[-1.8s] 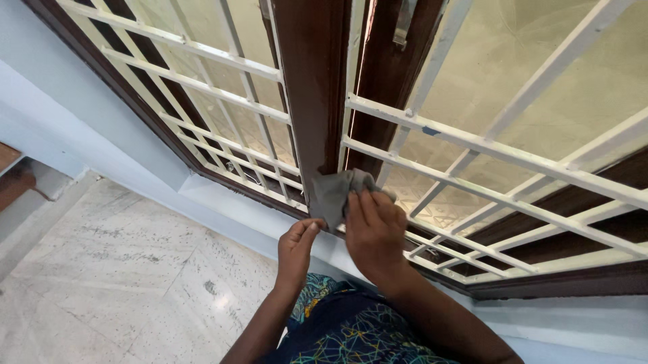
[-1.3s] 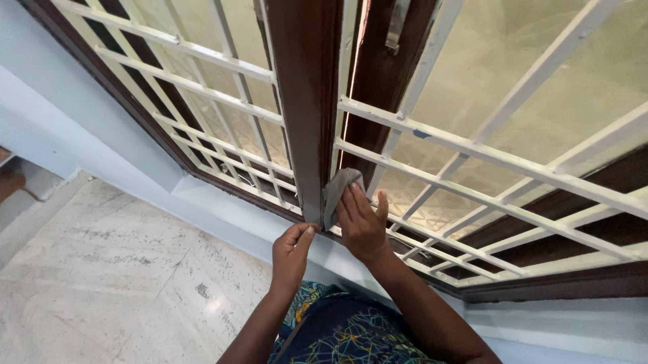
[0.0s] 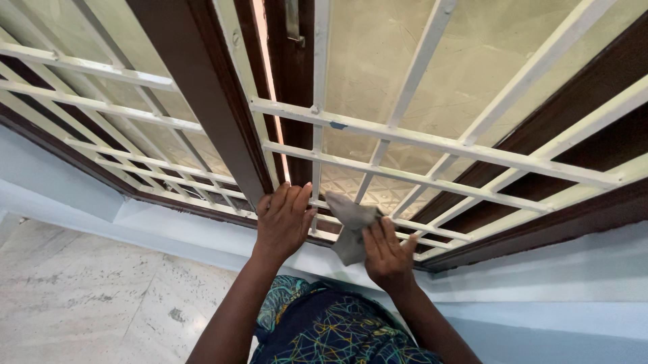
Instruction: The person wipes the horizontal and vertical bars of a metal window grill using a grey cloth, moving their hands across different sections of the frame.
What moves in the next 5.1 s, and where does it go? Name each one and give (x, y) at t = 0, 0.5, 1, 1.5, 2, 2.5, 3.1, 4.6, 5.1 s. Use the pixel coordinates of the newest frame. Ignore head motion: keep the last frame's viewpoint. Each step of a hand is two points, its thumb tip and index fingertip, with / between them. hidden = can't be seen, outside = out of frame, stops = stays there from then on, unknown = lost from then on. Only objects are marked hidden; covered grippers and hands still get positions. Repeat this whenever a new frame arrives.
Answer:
grey cloth: (352, 224) (345, 215) (375, 232) (386, 229) (429, 243) (417, 248) (376, 237) (310, 226) (289, 225)
left hand: (312, 209)/(307, 186) (314, 207)/(307, 187) (313, 207)/(307, 187) (312, 206)/(306, 187) (313, 207)/(307, 187) (312, 207)/(308, 187) (308, 207)/(304, 187) (275, 250)/(279, 238) (259, 255)/(261, 242)
right hand: (370, 241)/(363, 228) (363, 216)/(366, 195) (388, 242)/(391, 231) (396, 225)/(404, 213) (432, 247)/(442, 235) (416, 252)/(428, 246) (385, 247)/(392, 233) (322, 233)/(320, 212) (302, 228)/(294, 205)

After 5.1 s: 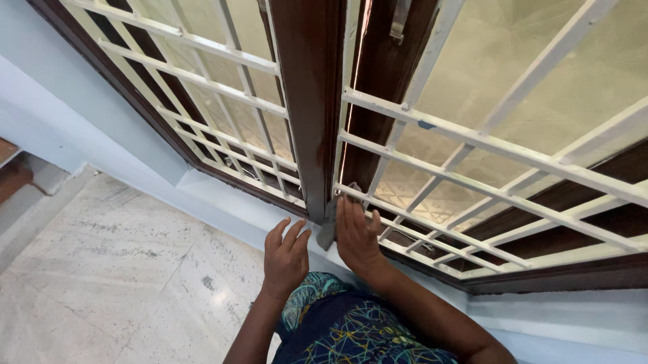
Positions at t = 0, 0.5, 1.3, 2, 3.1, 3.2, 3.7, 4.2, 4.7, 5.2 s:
grey cloth: (333, 220) (342, 222) (316, 230) (351, 131) (355, 135) (390, 160) (411, 158) (412, 157) (385, 162) (458, 203)
left hand: (302, 242)/(307, 230) (316, 245)/(320, 234) (300, 207)/(311, 208) (366, 166)/(370, 145) (368, 174)/(376, 162) (397, 189)/(407, 176) (405, 188)/(423, 171) (410, 183)/(425, 158) (373, 159)/(380, 141) (374, 160)/(375, 142)
right hand: (345, 226)/(342, 202) (351, 239)/(339, 223) (371, 250)/(369, 231) (393, 250)/(389, 243) (400, 253)/(396, 245) (400, 254)/(397, 245) (401, 255)/(398, 247) (418, 245)/(419, 235) (400, 168)/(401, 139) (449, 214)/(450, 205)

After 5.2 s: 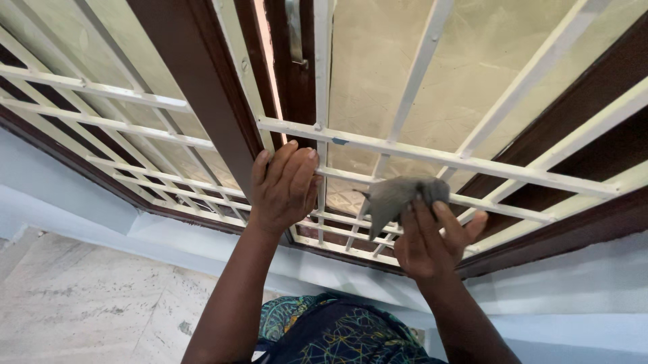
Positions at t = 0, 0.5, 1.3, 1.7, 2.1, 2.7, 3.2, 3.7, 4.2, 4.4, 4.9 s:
grey cloth: (403, 198) (390, 168) (439, 189) (524, 213) (526, 229) (556, 182) (491, 144) (423, 130) (339, 114) (336, 118) (271, 91)
left hand: (317, 173)/(312, 156) (326, 174)/(311, 148) (312, 170)/(298, 150) (315, 173)/(300, 153) (315, 171)/(299, 153) (317, 173)/(301, 153) (320, 174)/(306, 151) (320, 173)/(306, 150) (315, 175)/(304, 150) (315, 177)/(306, 152) (292, 214)/(284, 189)
right hand: (397, 211)/(396, 202) (402, 185)/(394, 174) (447, 205)/(442, 197) (506, 213)/(520, 216) (519, 226)/(522, 229) (523, 185)/(523, 193) (473, 165)/(466, 163) (412, 151)/(399, 148) (324, 140)/(327, 117) (311, 145)/(308, 136) (256, 127)/(248, 111)

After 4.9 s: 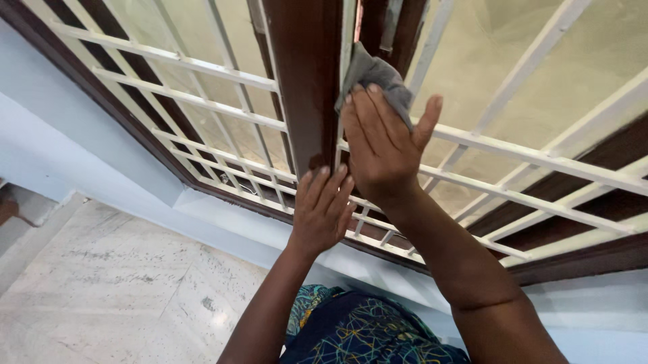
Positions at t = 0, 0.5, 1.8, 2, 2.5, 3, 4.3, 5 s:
grey cloth: (375, 83) (294, 227) (305, 254) (284, 244) (208, 215) (177, 223) (123, 59) (130, 83)
left hand: (351, 205)/(348, 180) (293, 266)/(299, 247) (279, 257)/(284, 247) (248, 242)/(256, 234) (214, 220)/(221, 219) (166, 216)/(184, 198) (144, 69)/(138, 47) (195, 85)/(186, 65)
right hand: (352, 115)/(349, 99) (307, 249)/(302, 244) (324, 249)/(314, 241) (310, 241)/(299, 232) (218, 213)/(208, 200) (206, 258)/(198, 224) (319, 213)/(324, 206) (345, 192)/(362, 176)

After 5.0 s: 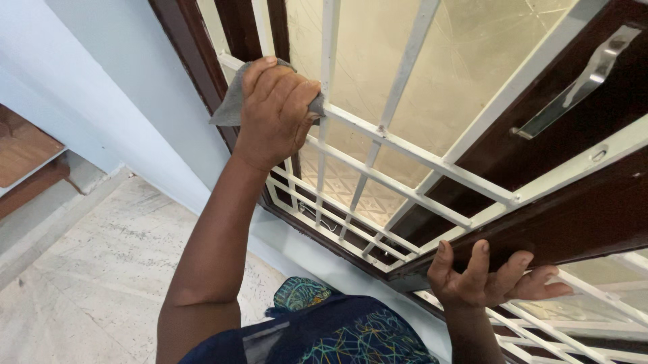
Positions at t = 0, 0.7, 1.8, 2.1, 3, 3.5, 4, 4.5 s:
grey cloth: (255, 96) (340, 112) (382, 127) (451, 149) (427, 188) (410, 182) (400, 180) (382, 163)
left hand: (324, 109)/(318, 84) (360, 129)/(368, 115) (413, 160)/(425, 148) (455, 187)/(475, 177) (449, 230)/(461, 207) (442, 207)/(455, 188) (406, 204)/(416, 189) (389, 182)/(396, 162)
right hand: (449, 249)/(484, 240) (451, 253)/(478, 240) (440, 242)/(463, 229) (438, 241)/(459, 227) (430, 242)/(456, 225) (439, 239)/(456, 226) (437, 240)/(455, 229) (439, 243)/(457, 232)

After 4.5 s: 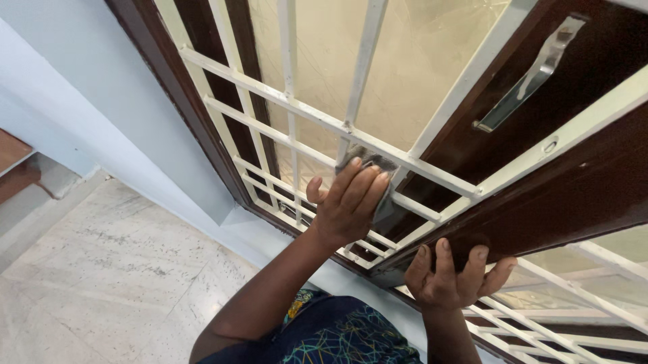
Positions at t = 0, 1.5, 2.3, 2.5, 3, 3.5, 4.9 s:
grey cloth: (369, 174) (267, 133) (216, 109) (214, 113) (277, 181) (281, 142) (326, 157)
left hand: (375, 193)/(382, 173) (286, 152)/(276, 128) (264, 128)/(258, 121) (257, 123)/(253, 107) (296, 195)/(299, 187) (280, 138)/(272, 120) (324, 169)/(326, 152)
right hand: (426, 253)/(443, 242) (432, 259)/(450, 249) (439, 263)/(458, 248) (439, 262)/(458, 249) (445, 264)/(464, 252) (448, 266)/(467, 254) (457, 268)/(476, 256)

